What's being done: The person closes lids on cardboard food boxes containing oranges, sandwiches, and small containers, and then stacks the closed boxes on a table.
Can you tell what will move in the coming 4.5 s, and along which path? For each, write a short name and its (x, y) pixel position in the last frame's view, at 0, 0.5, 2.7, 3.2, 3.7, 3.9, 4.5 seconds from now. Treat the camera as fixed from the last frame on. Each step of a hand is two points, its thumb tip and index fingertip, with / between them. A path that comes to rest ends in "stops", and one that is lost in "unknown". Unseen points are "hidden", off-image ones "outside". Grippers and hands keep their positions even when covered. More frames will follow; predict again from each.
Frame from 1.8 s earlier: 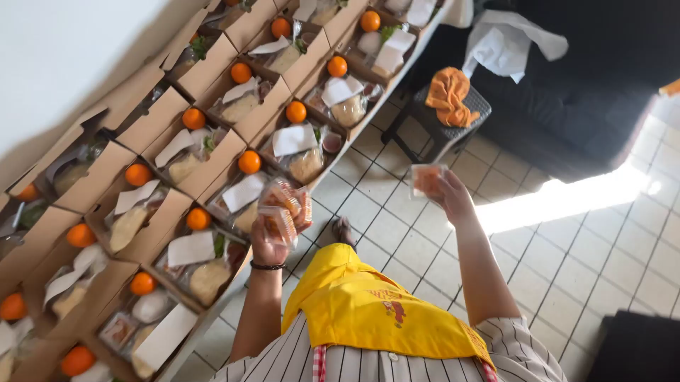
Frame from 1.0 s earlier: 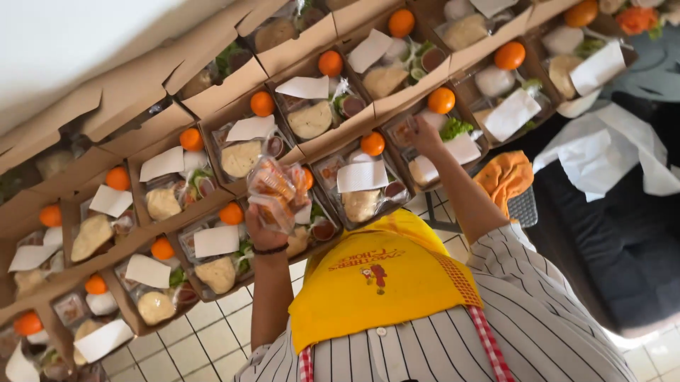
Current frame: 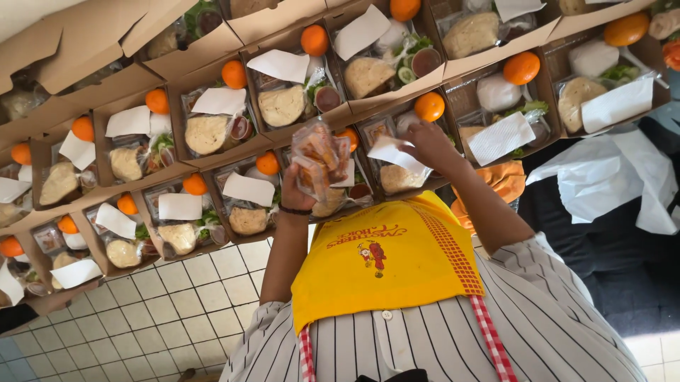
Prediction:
bunch of small clear snack containers: (321, 159) (360, 146) (331, 117) (363, 91) (379, 107) (371, 111) (368, 106)
small clear snack container: hidden hidden hidden (354, 59) outside outside (441, 5)
left hand: (293, 162)/(313, 143) (346, 145)/(345, 104) (320, 123)/(302, 93) (357, 91)/(337, 47) (368, 114)/(369, 74) (360, 119)/(360, 77) (356, 114)/(354, 73)
right hand: (399, 149)/(403, 142) (371, 113)/(375, 92) unknown

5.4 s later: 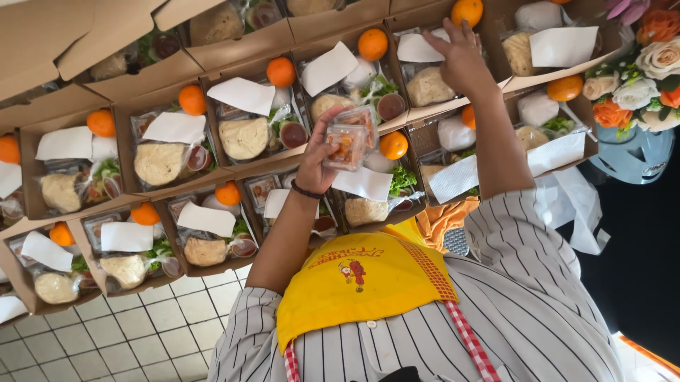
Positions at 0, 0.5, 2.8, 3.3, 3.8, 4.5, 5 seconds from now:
bunch of small clear snack containers: (351, 138) (396, 169) hidden hidden hidden hidden hidden
small clear snack container: hidden (439, 130) (431, 113) (431, 113) hidden hidden hidden
left hand: (338, 150)/(340, 109) (378, 174)/(387, 139) (310, 145)/(303, 117) (308, 134)/(306, 108) (263, 195)/(260, 165) outside outside
right hand: (451, 63)/(428, 38) (432, 131)/(442, 114) unknown

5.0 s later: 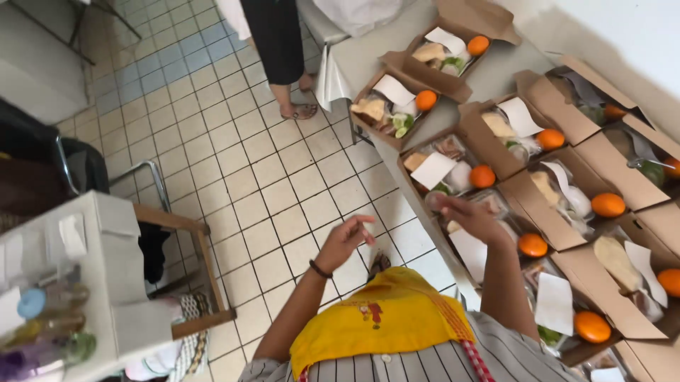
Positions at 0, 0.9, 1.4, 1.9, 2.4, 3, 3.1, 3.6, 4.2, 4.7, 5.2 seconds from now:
brown cardboard food box: (448, 53) (448, 53) (455, 9) (455, 4) outside outside outside outside outside outside outside
left hand: (365, 233)/(375, 218) (428, 28)/(421, 26) outside (422, 37)/(429, 13) (422, 33)/(429, 18) (425, 37)/(431, 14) (423, 35)/(430, 17) (423, 37)/(430, 17) (410, 39)/(427, 23) (412, 52)/(426, 40) (411, 54)/(424, 45)
right hand: (444, 212)/(437, 201) (501, 48)/(507, 66) (519, 25)/(530, 30) (471, 37)/(489, 19) (471, 34)/(484, 18) (471, 36)/(485, 22) (471, 35)/(486, 22) (470, 37)/(486, 20) (448, 53)/(468, 34) (452, 62)/(462, 53) (448, 77)/(455, 74)

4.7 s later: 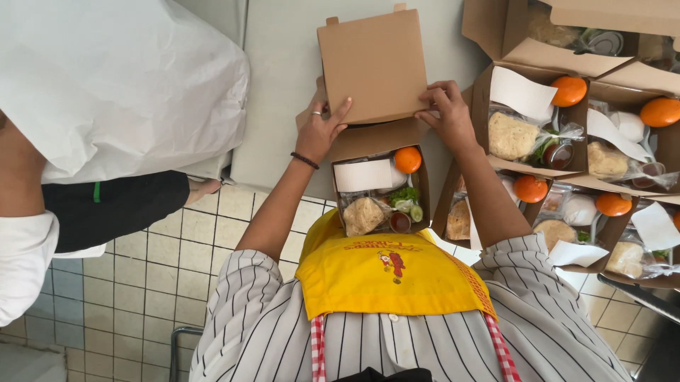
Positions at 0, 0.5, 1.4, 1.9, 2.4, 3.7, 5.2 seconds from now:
brown cardboard food box: (373, 68) (373, 66) (358, 81) stops
brown cardboard food box: (381, 192) (381, 192) (378, 195) (379, 199) (374, 149) (374, 147) (373, 142)
left hand: (346, 125)/(350, 100) (342, 122)/(350, 104) (314, 133)/(308, 127) (313, 153)/(311, 141) (313, 169)/(324, 140) (338, 164)/(337, 140) (345, 190)/(354, 172)
right hand: (416, 114)/(422, 98) (414, 117)/(423, 114) (439, 102)/(442, 86) (453, 111)/(449, 101) (421, 180)/(409, 145) (415, 167)/(412, 146) (404, 192)/(400, 178)

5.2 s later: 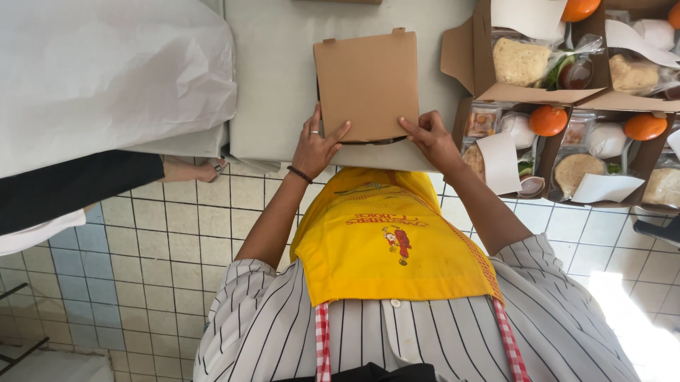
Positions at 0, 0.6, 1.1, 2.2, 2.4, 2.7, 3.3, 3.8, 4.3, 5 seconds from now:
brown cardboard food box: (368, 89) (364, 83) (364, 83) (365, 83) outside outside stops
brown cardboard food box: outside outside outside outside outside outside outside (438, 78) (353, 131) (354, 116)
left hand: (344, 143)/(351, 122) (337, 130)/(351, 118) (367, 142)/(363, 112) (331, 103)/(310, 74) outside outside outside (466, 10)/outside (320, 106)/(341, 93) (319, 141)/(300, 106)
right hand: (407, 138)/(400, 122) (407, 130)/(414, 133) (371, 140)/(366, 117) (403, 89)/(431, 55) outside outside outside (448, 123)/(450, 132) (360, 175)/(366, 166) (382, 135)/(408, 89)

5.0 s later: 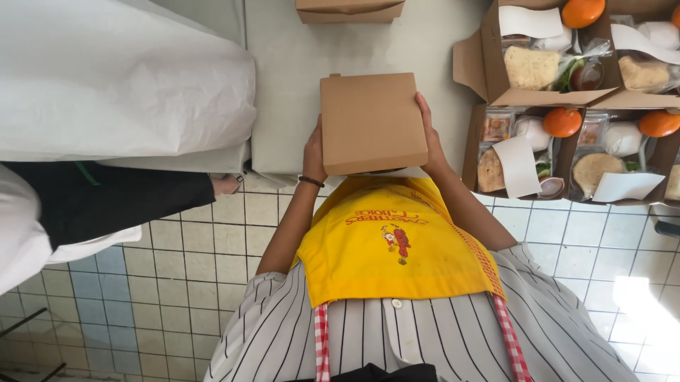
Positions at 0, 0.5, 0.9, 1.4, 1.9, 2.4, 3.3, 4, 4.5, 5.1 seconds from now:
brown cardboard food box: (372, 123) (366, 122) (366, 124) (369, 124) (367, 119) (367, 118) outside outside stops
brown cardboard food box: (552, 49) (552, 49) (552, 49) (552, 49) (552, 49) (552, 49) (552, 49) (529, 60) (445, 127) (377, 142)
left hand: (339, 148)/(321, 115) (343, 137)/(323, 113) (329, 138)/(316, 110) (318, 164)/(329, 125) (343, 169)/(347, 144) (339, 145)/(324, 126) outside outside (414, 66)/(412, 71) (317, 100)/(312, 90)
right hand: (402, 138)/(426, 93) (397, 134)/(411, 101) (400, 146)/(411, 105) (401, 186)/(405, 135) (397, 166)/(397, 145) (396, 137)/(410, 118) outside (539, 111)/(541, 118) (416, 177)/(422, 180) (441, 77)/(480, 35)

